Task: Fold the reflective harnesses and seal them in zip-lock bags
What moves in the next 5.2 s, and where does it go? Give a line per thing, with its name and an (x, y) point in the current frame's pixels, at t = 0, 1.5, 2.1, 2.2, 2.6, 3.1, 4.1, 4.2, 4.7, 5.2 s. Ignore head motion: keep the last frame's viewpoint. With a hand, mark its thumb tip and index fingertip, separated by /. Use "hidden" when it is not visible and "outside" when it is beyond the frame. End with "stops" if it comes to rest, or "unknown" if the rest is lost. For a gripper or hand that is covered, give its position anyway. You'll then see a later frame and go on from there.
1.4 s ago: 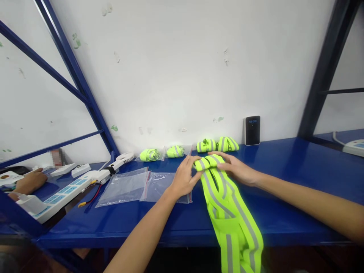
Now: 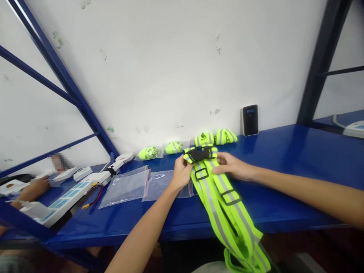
neon yellow reflective harness: (217, 194) (216, 190) (216, 188) (216, 189) (212, 188) (215, 189) (216, 191) stops
left hand: (197, 158)/(197, 156) (205, 166)/(206, 160) (208, 167)/(210, 159) (208, 168)/(210, 160) (206, 168)/(205, 162) (207, 165)/(204, 158) (200, 165)/(200, 158) (200, 165)/(200, 156) (203, 164)/(202, 155) (199, 160)/(198, 152)
right hand: (211, 169)/(203, 161) (208, 166)/(201, 159) (210, 164)/(204, 160) (210, 165)/(204, 161) (205, 167)/(200, 161) (205, 165)/(205, 165) (205, 161)/(202, 159) (206, 161)/(201, 158) (209, 163)/(203, 159) (205, 169)/(202, 164)

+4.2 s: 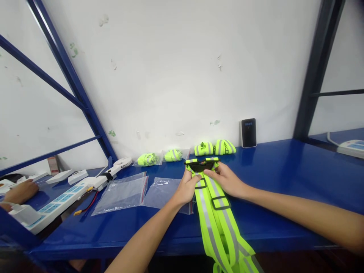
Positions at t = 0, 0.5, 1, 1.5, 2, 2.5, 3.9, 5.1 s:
right hand: (205, 171)/(201, 167) (208, 173)/(202, 168) (205, 179)/(201, 173) (207, 179)/(200, 166) (209, 176)/(202, 159) (207, 178)/(200, 160) (209, 168)/(204, 162) (208, 174)/(208, 148)

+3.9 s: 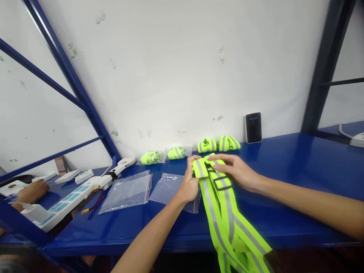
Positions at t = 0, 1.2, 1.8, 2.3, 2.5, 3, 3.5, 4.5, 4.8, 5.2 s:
left hand: (202, 174)/(201, 159) (208, 170)/(201, 157) (203, 167)/(197, 157) (204, 172)/(200, 163) (207, 172)/(195, 158) (205, 168)/(200, 158) (205, 170)/(195, 161) (199, 174)/(203, 166) (204, 168)/(200, 155) (209, 172)/(202, 157)
right hand: (213, 166)/(207, 159) (212, 171)/(212, 145) (212, 170)/(204, 155) (213, 166)/(205, 161) (215, 173)/(205, 159) (216, 175)/(206, 155) (211, 173)/(205, 164) (213, 167)/(205, 155) (214, 169)/(209, 148) (213, 174)/(208, 149)

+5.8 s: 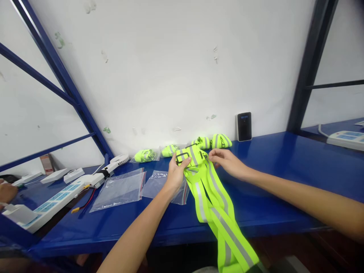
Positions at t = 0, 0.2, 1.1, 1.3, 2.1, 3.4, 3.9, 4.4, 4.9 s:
left hand: (191, 158)/(185, 151) (191, 158)/(184, 150) (194, 159)/(192, 154) (192, 158)/(192, 154) (192, 159)/(195, 155) (197, 166)/(193, 153) (199, 165)/(194, 150) (204, 172)/(189, 147) (203, 172)/(189, 147)
right hand: (210, 157)/(210, 160) (209, 159)/(207, 157) (206, 165)/(203, 163) (207, 161)/(202, 159) (207, 161)/(211, 161) (208, 162)/(205, 158) (205, 167)/(202, 157) (207, 164)/(204, 155) (208, 173)/(203, 150)

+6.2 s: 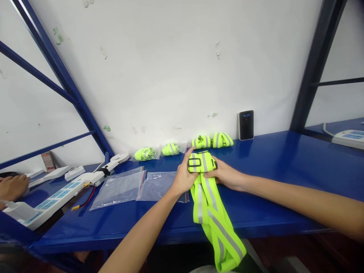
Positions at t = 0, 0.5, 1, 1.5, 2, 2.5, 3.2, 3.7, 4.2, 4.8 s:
neon yellow reflective harness: (207, 190) (206, 188) (207, 183) (204, 182) (205, 186) (204, 187) (205, 184) (202, 179) (202, 172) (198, 172)
left hand: (197, 172)/(194, 148) (193, 170)/(200, 155) (204, 167)/(196, 152) (204, 168)/(198, 156) (207, 175)/(199, 159) (207, 172)/(202, 162) (204, 168)/(198, 157) (197, 167)/(187, 148) (198, 173)/(190, 155) (194, 168)/(191, 157)
right hand: (204, 176)/(201, 159) (203, 165)/(199, 160) (205, 158)/(203, 150) (204, 163)/(202, 150) (204, 164)/(203, 149) (205, 164)/(202, 150) (210, 162)/(202, 154) (206, 169)/(200, 153) (204, 169)/(201, 152) (207, 163)/(204, 159)

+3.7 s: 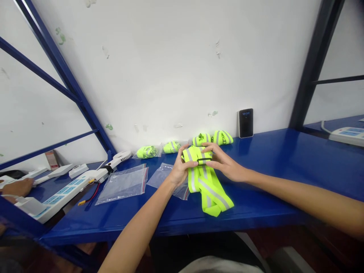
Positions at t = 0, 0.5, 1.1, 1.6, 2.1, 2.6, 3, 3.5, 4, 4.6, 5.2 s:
neon yellow reflective harness: (202, 174) (203, 168) (199, 167) (202, 161) (203, 160) (206, 166) (209, 156) (213, 151) (213, 154) (214, 152) (209, 156)
left hand: (198, 163)/(189, 145) (199, 169)/(191, 152) (195, 165)/(192, 154) (196, 158)/(199, 153) (203, 166)/(200, 153) (205, 170)/(202, 151) (211, 168)/(202, 147) (205, 161)/(202, 166) (202, 160)/(196, 168) (210, 168)/(209, 164) (206, 168)/(201, 163)
right hand: (207, 165)/(201, 150) (205, 165)/(202, 149) (208, 159)/(204, 155) (208, 160)/(206, 152) (208, 165)/(204, 148) (214, 180)/(200, 157) (209, 164)/(203, 149) (211, 159)/(206, 148) (212, 166)/(206, 155) (210, 160)/(212, 136) (208, 159)/(208, 139)

